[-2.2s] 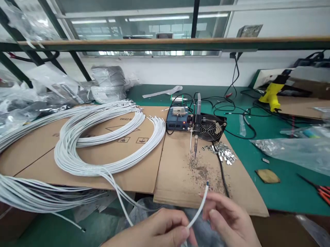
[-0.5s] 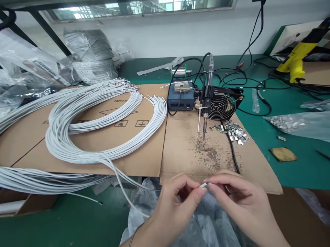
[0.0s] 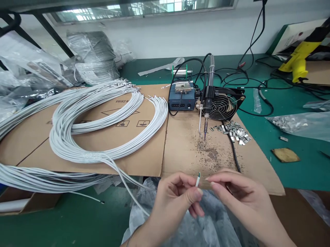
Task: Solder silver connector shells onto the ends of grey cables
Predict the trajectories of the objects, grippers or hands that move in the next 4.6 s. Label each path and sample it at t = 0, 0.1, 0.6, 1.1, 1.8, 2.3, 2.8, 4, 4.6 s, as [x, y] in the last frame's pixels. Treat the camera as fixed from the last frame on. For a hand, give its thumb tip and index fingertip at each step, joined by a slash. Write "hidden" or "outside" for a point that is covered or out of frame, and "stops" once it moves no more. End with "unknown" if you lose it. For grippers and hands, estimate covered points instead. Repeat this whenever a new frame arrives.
left hand: [204, 188]/[197, 190] [203, 188]/[201, 192] [202, 192]/[205, 199] [200, 192]/[205, 191] [201, 184]/[198, 189] [201, 184]/[200, 189] [199, 185]/[201, 189] [203, 190]/[203, 202] [202, 187]/[202, 196]
right hand: [211, 183]/[205, 186] [208, 184]/[203, 188] [206, 185]/[203, 190] [208, 185]/[203, 190] [197, 182]/[201, 182] [202, 177]/[208, 189] [200, 178]/[209, 187] [202, 189]/[209, 197] [207, 172]/[213, 181]

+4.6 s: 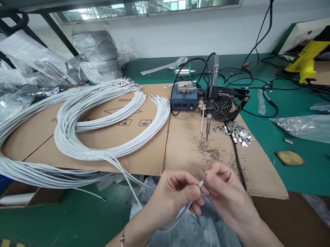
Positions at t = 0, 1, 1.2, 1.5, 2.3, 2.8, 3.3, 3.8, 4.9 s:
grey cable: [139, 203] [142, 198] [142, 198] [141, 201] [160, 236] [153, 239] [160, 235] [139, 204] [147, 199]
left hand: [203, 189]/[203, 197] [207, 184]/[197, 190] [206, 184]/[195, 189] [207, 195]/[200, 200] [197, 189]/[198, 198] [200, 192]/[198, 209] [198, 188]/[200, 203] [200, 188]/[195, 193] [209, 186]/[200, 192]
right hand: [209, 173]/[215, 182] [199, 177]/[204, 187] [200, 177]/[206, 186] [200, 191]/[208, 189] [207, 180]/[209, 177] [202, 192]/[206, 200] [197, 192]/[207, 192] [211, 183]/[212, 184] [203, 180]/[212, 186]

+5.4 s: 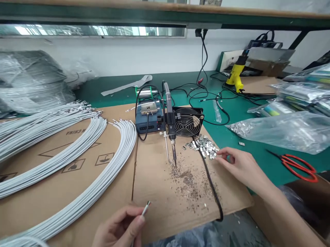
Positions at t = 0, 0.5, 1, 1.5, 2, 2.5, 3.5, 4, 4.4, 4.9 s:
grey cable: outside outside [144, 246] [146, 239] [146, 240] [146, 238] [146, 236] [146, 238] [146, 236] [146, 239]
silver connector shell: [215, 156] [207, 160] [180, 167] stops
right hand: [216, 157]/[216, 157] [208, 163]/[210, 164] [176, 168]/[179, 168] stops

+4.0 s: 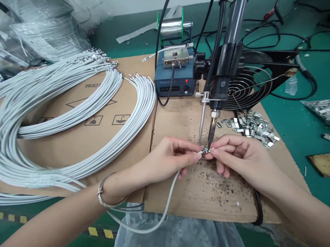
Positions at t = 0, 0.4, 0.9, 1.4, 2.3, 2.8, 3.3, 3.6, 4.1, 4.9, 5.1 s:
left hand: [204, 158]/[208, 156] [205, 158]/[209, 157] [202, 157]/[207, 158] [202, 156]/[206, 157] [205, 158]/[206, 159] [203, 158]/[207, 156] [206, 157]/[207, 158] [208, 157]/[207, 159] [203, 157]/[205, 158] [206, 155]/[202, 161] [207, 155]/[203, 161]

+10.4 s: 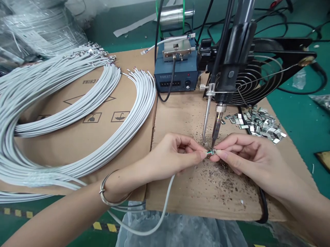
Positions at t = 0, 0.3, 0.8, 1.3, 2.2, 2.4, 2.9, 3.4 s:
grey cable: [160, 222] [160, 222] [163, 227] outside outside [156, 235] [159, 222] [159, 221]
silver connector shell: [216, 152] [214, 151] [218, 159] [245, 203] [229, 193] [215, 165] [214, 150] [215, 150]
left hand: [210, 154]/[207, 161] [209, 154]/[207, 161] [214, 164]/[212, 168] [233, 217]/[224, 211] [221, 197]/[215, 201] [212, 167]/[209, 174] [210, 151]/[205, 158] [212, 155]/[205, 158]
right hand: [213, 151]/[214, 153] [212, 151]/[214, 154] [216, 164]/[226, 166] [247, 200]/[253, 207] [227, 196]/[239, 200] [214, 165]/[223, 167] [212, 150]/[217, 151] [214, 149]/[217, 153]

